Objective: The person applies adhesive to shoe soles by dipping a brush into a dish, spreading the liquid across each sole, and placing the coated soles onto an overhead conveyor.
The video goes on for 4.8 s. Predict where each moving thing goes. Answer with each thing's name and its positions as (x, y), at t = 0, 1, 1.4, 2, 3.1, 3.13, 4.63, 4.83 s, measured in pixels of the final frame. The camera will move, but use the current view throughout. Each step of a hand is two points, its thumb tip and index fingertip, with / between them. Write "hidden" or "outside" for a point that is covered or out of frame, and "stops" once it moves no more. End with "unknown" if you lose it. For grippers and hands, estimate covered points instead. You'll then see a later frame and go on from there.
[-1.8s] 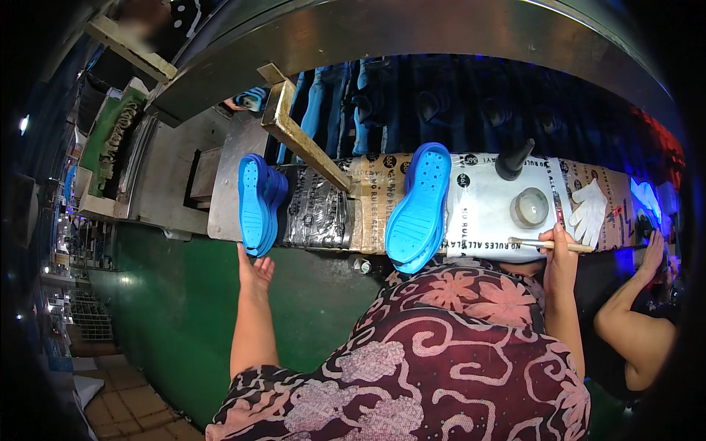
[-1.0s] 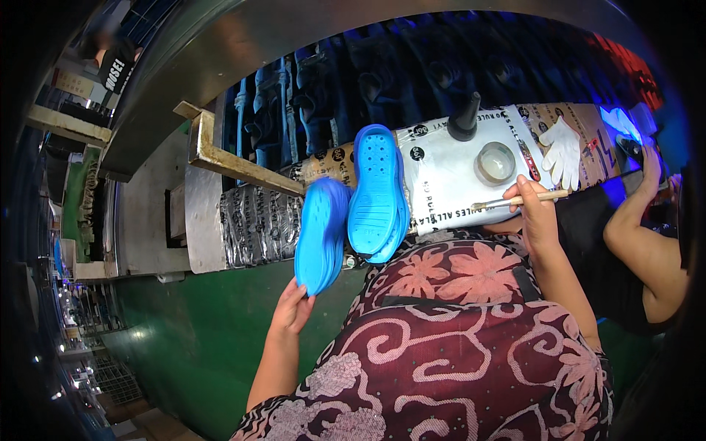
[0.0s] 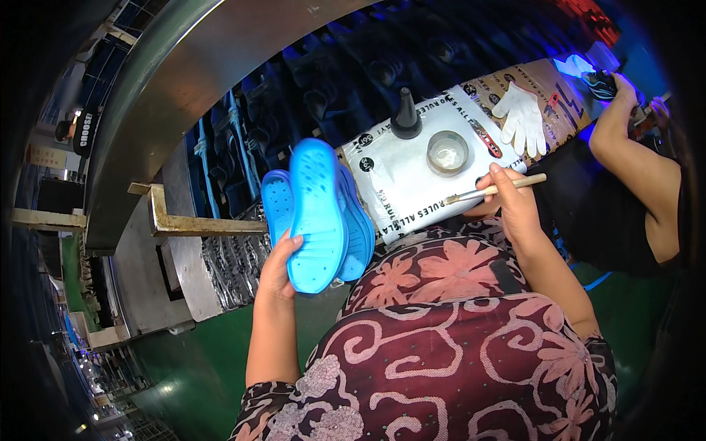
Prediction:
wooden-handled brush: (494, 190) (482, 220) (480, 222) (473, 223) (519, 201) (525, 203) (473, 156) (463, 154)
blue shoe sole: (316, 216) (328, 137) (327, 137) (319, 171) (420, 121) (452, 125) hidden hidden
blue shoe sole: (278, 209) (278, 209) (278, 209) (278, 209) (278, 209) (278, 209) (278, 209) (309, 209)
left hand: (303, 238)/(310, 221) (387, 207)/(364, 179) (389, 207)/(365, 180) (398, 207)/(388, 187) (431, 237)/(416, 152) (458, 228)/(441, 144) (265, 255)/(257, 248) (286, 253)/(287, 244)
right hand: (494, 165)/(481, 184) (462, 207)/(466, 213) (456, 210)/(465, 215) (450, 214)/(458, 217) (510, 181)/(501, 197) (513, 181)/(504, 197) (463, 149)/(466, 155) (450, 153)/(457, 156)

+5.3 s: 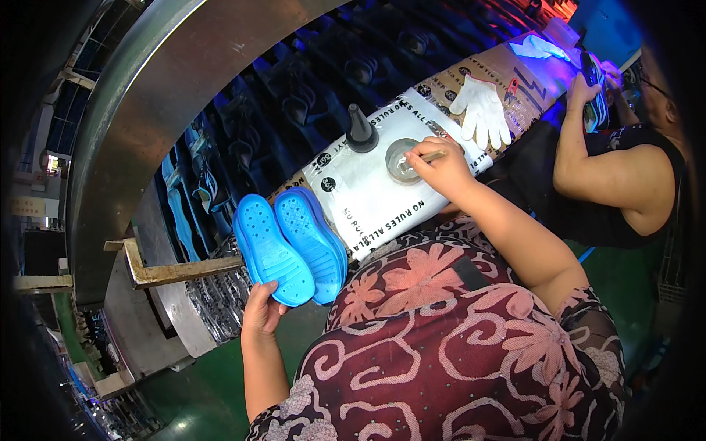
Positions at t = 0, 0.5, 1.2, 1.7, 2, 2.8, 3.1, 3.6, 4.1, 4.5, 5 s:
wooden-handled brush: (422, 158) (442, 154) (441, 206) (442, 204) (441, 201) (435, 217) (456, 205) (477, 215) (483, 182) (487, 178) (497, 176)
blue shoe sole: (272, 250) (278, 219) (294, 162) (304, 159) (304, 160) (338, 161) (369, 167) (390, 170) (311, 199) (328, 188) hidden
left hand: (274, 282)/(282, 272) (305, 250)/(293, 237) (343, 219)/(329, 202) (350, 224)/(343, 213) (352, 226)/(343, 216) (357, 227)/(350, 211) (354, 226)/(350, 213) (354, 228)/(347, 215) (328, 224)/(328, 215) (326, 229)/(335, 216) unknown
right hand: (412, 156)/(418, 159) (430, 144)/(429, 155) (422, 198)/(424, 204) (416, 194)/(422, 203) (417, 190)/(423, 198) (404, 210)/(415, 215) (407, 201)/(419, 211) (418, 201)/(430, 209) (488, 154)/(469, 177) (485, 153)/(470, 174) (495, 156)/(479, 174)

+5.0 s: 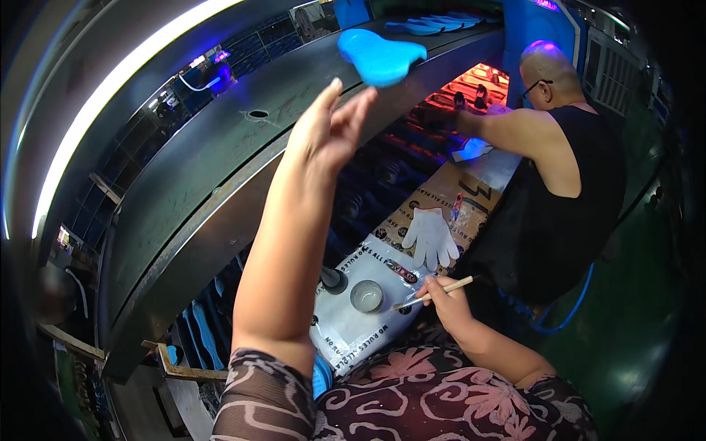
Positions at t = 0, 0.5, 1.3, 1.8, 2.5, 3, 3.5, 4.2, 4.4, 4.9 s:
wooden-handled brush: (434, 293) (426, 295) (412, 304) (372, 340) (372, 341) (375, 341) (375, 338) (407, 314) (428, 310) (442, 296)
blue shoe sole: (381, 55) (404, 36) hidden hidden hidden hidden hidden hidden hidden hidden
blue shoe sole: hidden (310, 369) (285, 349) (281, 314) (281, 316) (279, 335) (279, 345) (261, 302) (345, 278) (428, 34)
left hand: (340, 91)/(352, 99) (299, 321)/(297, 312) (298, 371)/(303, 364) (321, 349)/(309, 336) (324, 351)/(316, 343) (328, 350)/(324, 345) (325, 350)/(321, 344) (295, 346)/(276, 314) (330, 334)/(336, 281) (354, 153)/(350, 138)
right hand: (428, 279)/(420, 295) (420, 282)/(413, 297) (406, 288)/(403, 305) (352, 337)/(361, 343) (352, 338)/(361, 340) (353, 342)/(363, 342) (353, 339)/(363, 340) (387, 307)/(394, 317) (404, 305)/(409, 316) (429, 286)/(428, 298)

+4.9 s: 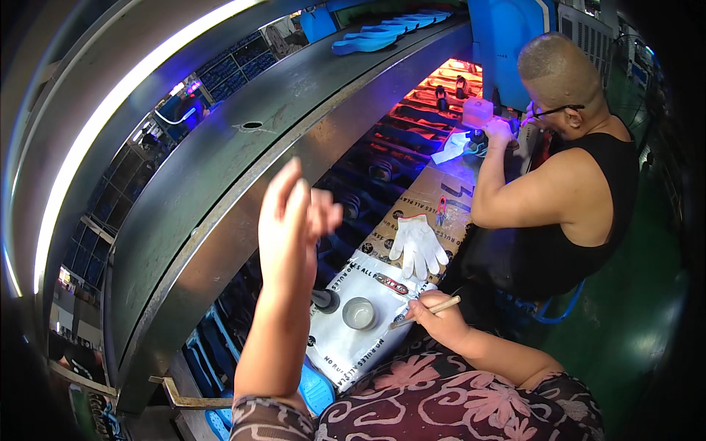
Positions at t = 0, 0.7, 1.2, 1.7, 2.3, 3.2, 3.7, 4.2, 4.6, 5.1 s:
wooden-handled brush: (426, 312) (394, 329) (376, 338) (356, 362) (365, 357) (360, 362) (363, 360) (408, 328) (421, 317) (411, 319)
blue shoe sole: hidden (271, 391) (258, 359) (268, 343) (273, 341) (268, 345) (270, 339) (275, 330) (339, 62) hidden
left hand: (302, 191)/(300, 172) (277, 415)/(271, 409) (304, 381)/(298, 370) (319, 376)/(315, 369) (323, 375)/(318, 369) (319, 374)/(316, 367) (322, 374)/(317, 368) (286, 392)/(286, 344) (298, 94)/(313, 103) (297, 392)/(280, 379)
right hand: (411, 305)/(412, 316) (378, 325)/(378, 337) (361, 328)/(364, 342) (337, 360)/(350, 364) (345, 358)/(356, 358) (342, 361)/(354, 364) (344, 356)/(355, 360) (395, 320)/(397, 332) (408, 306)/(407, 318) (398, 310)/(395, 324)

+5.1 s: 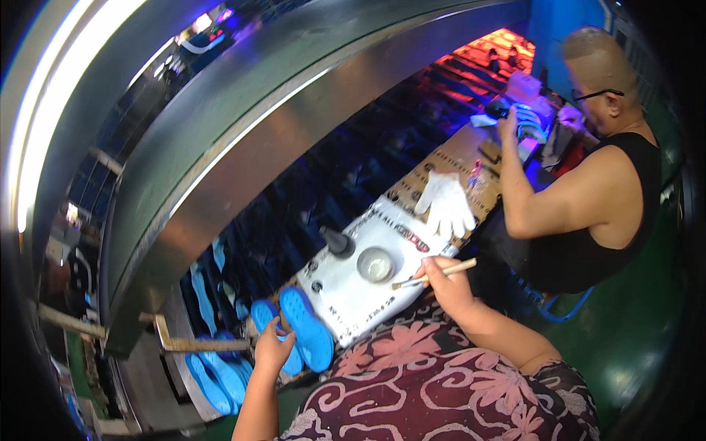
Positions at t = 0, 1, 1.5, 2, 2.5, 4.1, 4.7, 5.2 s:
wooden-handled brush: (435, 275) (390, 300) (372, 319) (375, 319) (378, 321) (377, 321) (388, 313) (333, 291)
blue shoe sole: (307, 329) (269, 299) (265, 290) (270, 292) (263, 297) (268, 305) (265, 291) (305, 290)
left hand: (296, 335)/(280, 318) (315, 322)/(303, 307) (324, 320)/(309, 308) (326, 322)/(317, 309) (326, 320)/(316, 309) (328, 321)/(323, 311) (326, 319)/(317, 307) (341, 324)/(333, 296)
right hand: (424, 262)/(417, 277) (380, 292)/(379, 300) (352, 317)/(361, 317) (354, 318)/(364, 317) (358, 319)/(368, 320) (356, 317)/(364, 319) (369, 306)/(373, 310) (327, 296)/(318, 288)

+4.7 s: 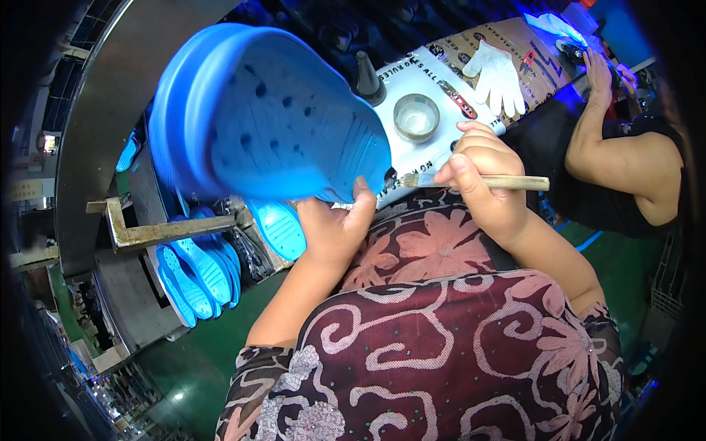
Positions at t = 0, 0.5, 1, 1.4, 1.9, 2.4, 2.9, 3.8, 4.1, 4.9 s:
wooden-handled brush: (474, 181) (405, 129) (496, 124) (518, 120) (550, 138) (538, 130) (494, 138) (411, 137) (373, 120) (447, 129)
blue shoe sole: (281, 121) (350, 126) (338, 121) (287, 72) hidden hidden hidden hidden hidden hidden
blue shoe sole: (278, 224) (278, 224) (278, 224) (278, 224) (278, 224) (278, 224) (269, 205) (342, 145) (349, 148) (353, 137)
left hand: (361, 182)/(349, 163) (385, 192)/(370, 150) (375, 191)/(354, 148) (335, 161)/(313, 112) unknown
right hand: (449, 164)/(447, 173) (391, 137)/(383, 120) (517, 103)/(484, 112) (532, 105)/(511, 111) (560, 129)/(547, 130) (549, 120)/(534, 124) (507, 131)/(488, 127) (406, 144)/(389, 126) (365, 123)/(355, 109) (462, 110)/(426, 120)

